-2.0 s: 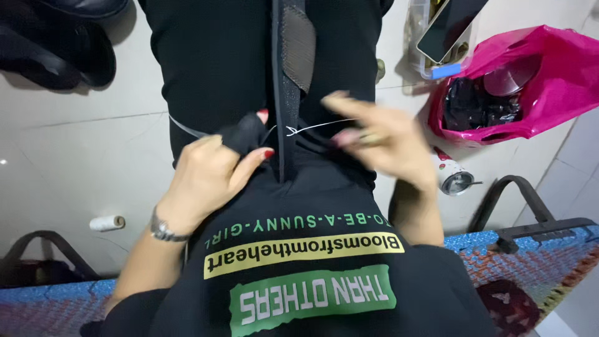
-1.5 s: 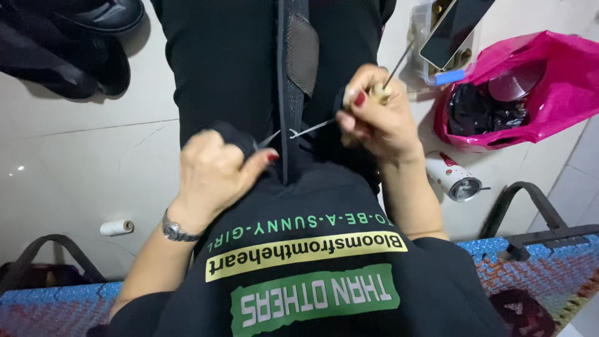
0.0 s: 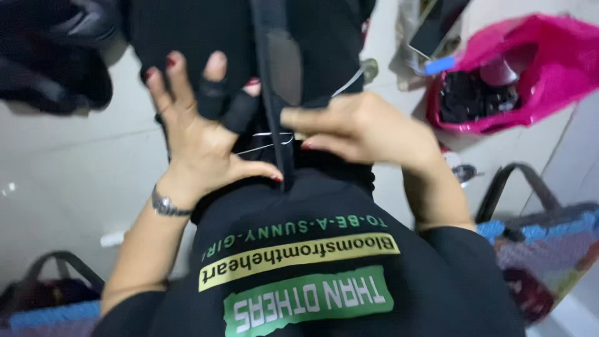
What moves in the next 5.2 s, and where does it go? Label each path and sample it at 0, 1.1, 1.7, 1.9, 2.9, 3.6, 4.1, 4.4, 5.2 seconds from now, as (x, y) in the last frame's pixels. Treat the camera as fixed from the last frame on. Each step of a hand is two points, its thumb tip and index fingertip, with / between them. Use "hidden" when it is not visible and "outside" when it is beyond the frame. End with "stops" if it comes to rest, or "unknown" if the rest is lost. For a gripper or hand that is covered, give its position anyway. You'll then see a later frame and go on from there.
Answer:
black sandal with brown strap: (278, 89) (241, 81) (278, 55) (289, 75) (288, 74) (278, 78) stops
awl with wooden handle: (304, 137) (297, 144) (284, 132) (304, 124) (359, 120) (423, 108) (347, 130) (371, 107) (334, 118)
white stitching thread: (284, 142) (284, 142) (274, 151) (283, 135) (296, 134) (298, 126) (292, 129) (303, 133) (291, 132)
left hand: (286, 181)/(254, 81) (263, 182)/(235, 121) (234, 175)/(236, 155) (267, 146)/(259, 133) (298, 171)/(259, 114) (215, 142)/(207, 141) (260, 144)/(257, 122) (260, 151)/(261, 117) (213, 135)/(139, 57)

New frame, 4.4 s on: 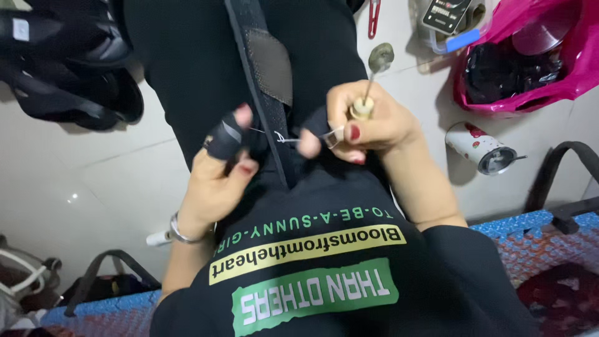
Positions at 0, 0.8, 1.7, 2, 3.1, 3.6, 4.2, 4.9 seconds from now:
black sandal with brown strap: (264, 84) (267, 89) (272, 90) (270, 85) (276, 85) (286, 78) (277, 88) (279, 75)
awl with wooden handle: (362, 107) (330, 119) (305, 127) (296, 118) (374, 140) (357, 130) outside (358, 92)
white stitching thread: (284, 139) (281, 137) (270, 141) (268, 135) (277, 130) (288, 125) (280, 127) (272, 131)
left hand: (248, 158)/(248, 125) (208, 143)/(132, 77) (250, 159)/(219, 133) (249, 158)/(247, 139) (268, 162)/(221, 127) (295, 163)/(245, 107) (130, 137)/(113, 132) (265, 152)/(241, 160)
right hand: (338, 140)/(335, 139) (324, 133)/(292, 115) (309, 132)/(275, 121) (290, 131)/(286, 124) (342, 156)/(330, 112) (333, 128)/(327, 128) (591, 18)/outside (315, 112)/(323, 117)

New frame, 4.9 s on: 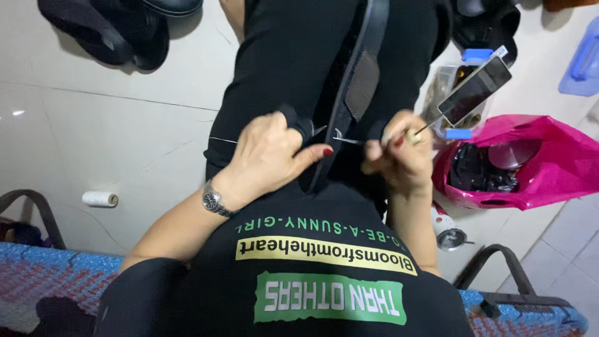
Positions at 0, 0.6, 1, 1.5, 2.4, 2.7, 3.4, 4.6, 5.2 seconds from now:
black sandal with brown strap: (352, 94) (341, 87) (347, 101) (348, 106) (354, 102) (353, 106) (350, 106) (362, 104) (360, 104)
awl with wooden handle: (413, 137) (358, 96) (455, 128) (376, 145) (358, 137) (374, 163) (371, 155) (375, 160) (404, 164)
white stitching thread: (338, 137) (253, 131) (336, 132) (336, 142) (336, 141) (324, 155) (330, 150) (330, 148) (345, 149)
left hand: (323, 152)/(289, 150) (325, 172)/(296, 158) (202, 104)/(203, 106) (314, 177)/(336, 77) (310, 159)/(299, 135) (334, 176)/(311, 119) (313, 182)/(336, 89) (333, 173)/(319, 144) (335, 182)/(328, 117)
right hand: (392, 137)/(389, 144) (333, 95)/(368, 89) (435, 141)/(453, 121) (367, 151)/(350, 131) (355, 150)/(362, 141) (393, 180)/(360, 149) (368, 163)/(344, 142) (382, 174)/(360, 152) (372, 177)/(371, 175)

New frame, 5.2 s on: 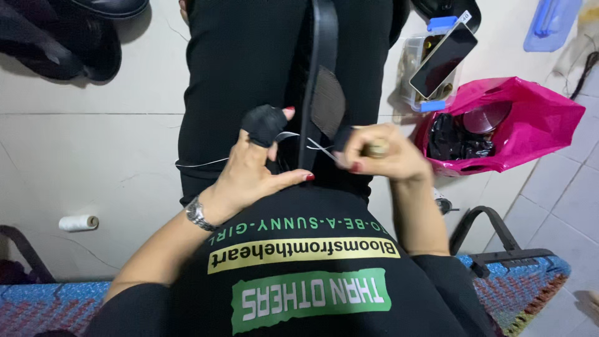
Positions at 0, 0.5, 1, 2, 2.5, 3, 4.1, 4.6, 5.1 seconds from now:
black sandal with brown strap: (318, 94) (328, 91) (328, 91) (328, 91) (324, 90) (315, 81) (307, 91) (322, 95) (305, 90)
awl with wooden handle: (374, 149) (333, 158) (450, 142) (434, 99) (342, 138) (318, 123) (356, 154) (378, 139) (543, 129)
white stitching thread: (312, 143) (317, 138) (317, 132) (297, 134) (322, 128) (322, 128) (300, 131) (322, 134) (314, 127)
left hand: (309, 177)/(290, 111) (278, 153)/(273, 125) (212, 121)/(201, 88) (146, 124)/(152, 131) (290, 169)/(284, 70) (296, 157)/(285, 77) (284, 166)/(248, 106) (303, 166)/(287, 114) (129, 95)/(117, 73)
right hand: (344, 167)/(344, 165) (336, 151)/(342, 146) (351, 142)/(360, 107) (401, 113)/(416, 87) (344, 149)/(319, 127) (327, 134)/(324, 124) (328, 155)/(331, 138) (373, 145)/(364, 143) (532, 108)/(527, 123)

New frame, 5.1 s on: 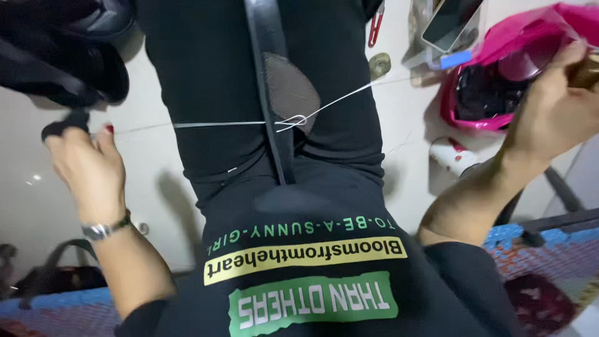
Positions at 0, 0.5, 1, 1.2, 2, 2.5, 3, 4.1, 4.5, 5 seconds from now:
black sandal with brown strap: (276, 89) (276, 89) (276, 89) (276, 89) (283, 82) (295, 79) (294, 84) (286, 87) stops
awl with wooden handle: (585, 73) (381, 122) (422, 58) (345, 111) (317, 118) (313, 118) (409, 147) (385, 118) (364, 124) (391, 94)
white stitching thread: (287, 124) (307, 123) (281, 115) (265, 120) (284, 123) (286, 126) (303, 124) (294, 121) (285, 123) (293, 125)
left hand: (111, 120)/(93, 101) (244, 155)/(244, 114) (193, 168)/(204, 173) (142, 129)/(101, 103) (289, 160)/(267, 59) (252, 159)/(258, 135) (299, 147)/(265, 127) (242, 138)/(236, 126) (229, 139)/(212, 98) (257, 137)/(246, 129)
right hand: (568, 47)/(561, 69) (348, 148)/(346, 148) (390, 60)/(397, 61) (366, 113)/(338, 84) (337, 131)/(300, 108) (319, 125)/(313, 113) (395, 167)/(347, 121) (362, 91)/(364, 92) (334, 132)/(336, 82) (357, 98)/(359, 110)

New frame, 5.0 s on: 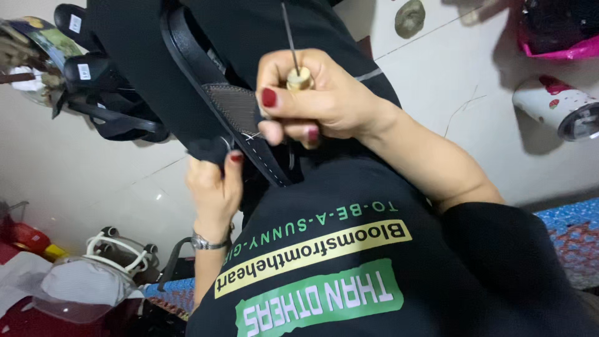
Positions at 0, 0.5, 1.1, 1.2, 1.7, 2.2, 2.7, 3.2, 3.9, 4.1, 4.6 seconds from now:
black sandal with brown strap: (223, 103) (223, 103) (220, 100) (220, 96) (217, 94) (222, 96) (226, 112) (244, 96) (236, 102) stops
awl with wooden handle: (299, 79) (360, 18) (284, 108) (286, 106) (255, 106) (262, 103) (337, 137) (360, 87) outside (337, 105) (301, 49)
white stitching thread: (251, 135) (268, 134) (252, 129) (252, 129) (252, 129) (249, 120) (249, 140) (283, 108) (253, 129) (261, 125) (259, 121)
left hand: (231, 154)/(225, 148) (157, 180)/(144, 182) (259, 167)/(190, 77) (257, 165)/(197, 72) (257, 160)/(194, 76) (244, 139)/(237, 123) (240, 174)/(176, 155) (301, 155)/(229, 103) (138, 167)/(127, 157) (260, 187)/(265, 174) (256, 169)/(241, 197)
right hand: (257, 99)/(274, 107) (336, 73)/(291, 51) (294, 117)/(248, 115) (292, 116)/(250, 112) (262, 113)/(260, 103) (269, 110)/(268, 103) (327, 172)/(315, 148) (351, 92)/(334, 98) outside (309, 125)/(313, 119) (262, 61)/(287, 63)

